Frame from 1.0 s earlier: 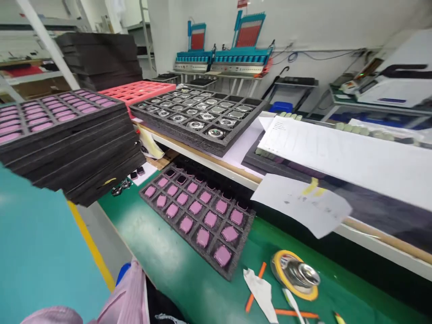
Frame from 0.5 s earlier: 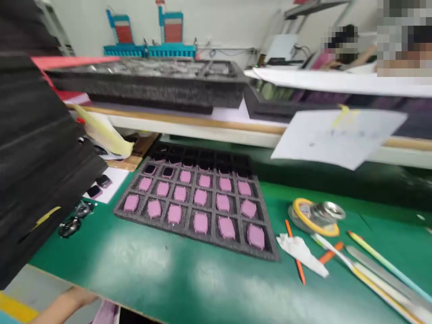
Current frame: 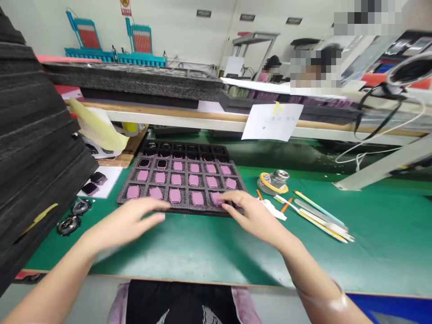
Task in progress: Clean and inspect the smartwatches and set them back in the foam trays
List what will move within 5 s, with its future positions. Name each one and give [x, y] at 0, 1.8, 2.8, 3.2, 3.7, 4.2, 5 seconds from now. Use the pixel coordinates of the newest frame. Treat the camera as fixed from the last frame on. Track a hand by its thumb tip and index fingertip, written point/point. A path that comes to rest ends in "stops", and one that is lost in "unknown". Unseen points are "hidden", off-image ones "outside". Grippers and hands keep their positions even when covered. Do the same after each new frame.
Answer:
purple smartwatch: hidden hidden [197, 182] [197, 184] [191, 183] [195, 190] [196, 181]
purple smartwatch: hidden hidden [190, 182] [188, 184] [184, 182] [186, 192] [187, 181]
left hand: [159, 217]/[166, 208] [163, 168]/[168, 167] [193, 161]/[203, 176] [211, 202]/[211, 186] [213, 194]/[213, 181] [214, 200]/[211, 180] [209, 190]/[204, 180]
right hand: [225, 201]/[218, 198] [197, 155]/[197, 141] [187, 193]/[201, 144] [186, 199]/[200, 146] [185, 196]/[199, 148] [207, 177]/[187, 159] [185, 196]/[205, 142]

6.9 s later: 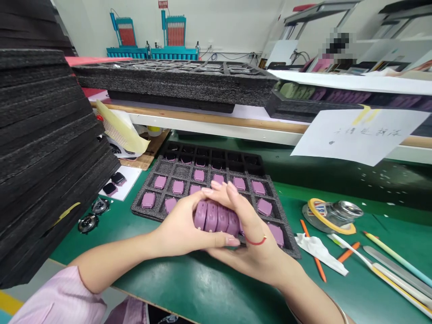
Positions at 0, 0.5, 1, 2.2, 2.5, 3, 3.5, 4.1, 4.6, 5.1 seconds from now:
purple smartwatch: [233, 224] [237, 228] [247, 226] [221, 214] [221, 216] [222, 220] stops
purple smartwatch: [222, 221] [226, 225] [235, 223] [203, 212] [204, 213] [206, 217] [207, 215] [204, 218] stops
purple smartwatch: [211, 217] [214, 226] [223, 221] [197, 211] [197, 212] [199, 214] [200, 214] [199, 215] stops
purple smartwatch: [200, 215] [203, 225] [212, 220] [192, 207] [192, 208] [193, 210] stops
left hand: [242, 248]/[234, 200] [240, 247]/[234, 210] [243, 264]/[225, 175] [205, 195]/[235, 208] [206, 195]/[235, 210] [208, 198]/[234, 208] [209, 199]/[230, 210] [207, 196]/[231, 212] [204, 198]/[238, 224] [207, 197]/[237, 224]
right hand: [202, 244]/[234, 186] [268, 194]/[229, 166] [204, 237]/[238, 163] [214, 231]/[222, 192] [214, 235]/[224, 195] [248, 225]/[286, 177] [242, 243]/[226, 233] [213, 240]/[223, 198] stops

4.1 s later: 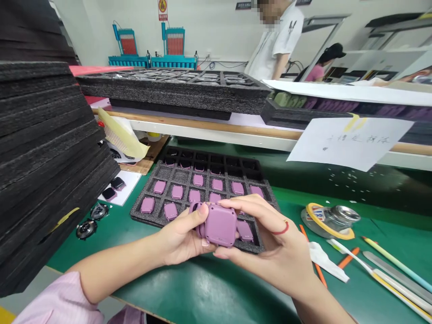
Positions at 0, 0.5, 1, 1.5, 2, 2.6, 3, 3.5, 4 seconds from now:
purple smartwatch: [221, 225] [217, 226] [218, 224] [217, 225] [237, 204] [179, 175] stops
purple smartwatch: [203, 223] [201, 225] [201, 225] [201, 224] [215, 229] [212, 245] [208, 213] [211, 223] [210, 224]
purple smartwatch: [198, 221] [196, 223] [196, 223] [195, 222] [205, 228] [200, 244] [198, 215] [199, 223] [195, 223]
purple smartwatch: [192, 215] [192, 218] [191, 217] [190, 217] [195, 224] [192, 242] [191, 216] [191, 223] [187, 223]
left hand: [206, 201]/[229, 217] [203, 203]/[236, 230] [206, 202]/[235, 230] [203, 202]/[235, 228] [218, 213]/[229, 223] [217, 220]/[228, 244] [203, 185]/[217, 215] [207, 193]/[224, 222] [208, 195]/[224, 215]
right hand: [212, 245]/[221, 204] [209, 248]/[219, 207] [210, 246]/[218, 204] [211, 242]/[217, 204] [231, 210]/[234, 185] [173, 176]/[174, 169] [213, 226]/[212, 197] [206, 234]/[215, 233] [287, 200]/[293, 206]

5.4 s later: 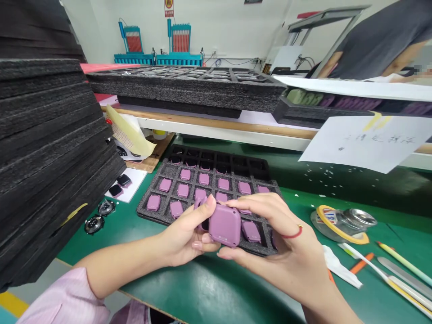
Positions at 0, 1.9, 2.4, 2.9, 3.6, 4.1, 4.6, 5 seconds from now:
purple smartwatch: [225, 225] hidden [259, 176] stops
purple smartwatch: [206, 213] hidden [238, 248] [246, 241] [238, 227] [228, 215] [230, 218] [232, 219]
purple smartwatch: [198, 212] hidden [225, 239] [229, 232] [221, 225] [210, 217] [211, 220] [211, 222]

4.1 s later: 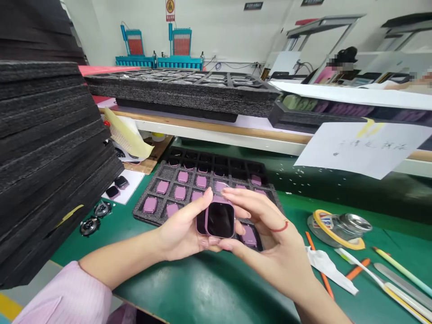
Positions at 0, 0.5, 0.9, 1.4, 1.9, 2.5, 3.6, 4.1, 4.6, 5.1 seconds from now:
purple smartwatch: [220, 220] [222, 223] [223, 224] [225, 226] [225, 234] [222, 229] [241, 176] stops
purple smartwatch: [203, 221] [204, 225] [204, 227] [204, 229] [209, 225] [202, 230] [221, 219] [222, 218] [225, 225] [225, 225]
left hand: [216, 185]/[246, 220] [218, 187]/[248, 225] [215, 189]/[243, 225] [224, 195]/[246, 233] [230, 204]/[235, 233] [224, 192]/[236, 226] [223, 190]/[230, 217] [223, 190]/[232, 218] [226, 194]/[246, 220] [224, 192]/[245, 226]
right hand: [217, 238]/[225, 196] [219, 239]/[226, 201] [221, 240]/[229, 200] [261, 269]/[241, 248] [213, 245]/[220, 211] [218, 239]/[222, 209] [217, 236]/[230, 230] [220, 231]/[227, 231] [319, 193]/[324, 196] [256, 252]/[242, 237]

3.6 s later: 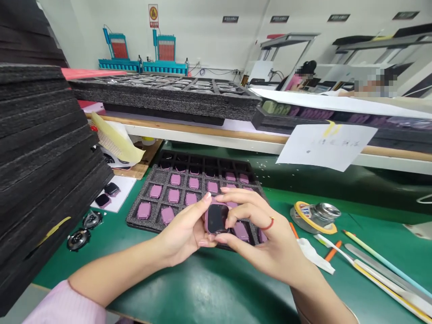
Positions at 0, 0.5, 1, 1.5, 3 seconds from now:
purple smartwatch: [217, 219] [219, 218] [222, 224] [223, 224] [204, 187]
left hand: [218, 191]/[226, 216] [218, 191]/[228, 216] [221, 195]/[240, 218] [220, 193]/[240, 223] [212, 224]/[205, 235]
right hand: [215, 236]/[227, 229] [217, 231]/[225, 230] [300, 188]/[305, 190] [252, 247]/[240, 234] [198, 192]/[198, 181]

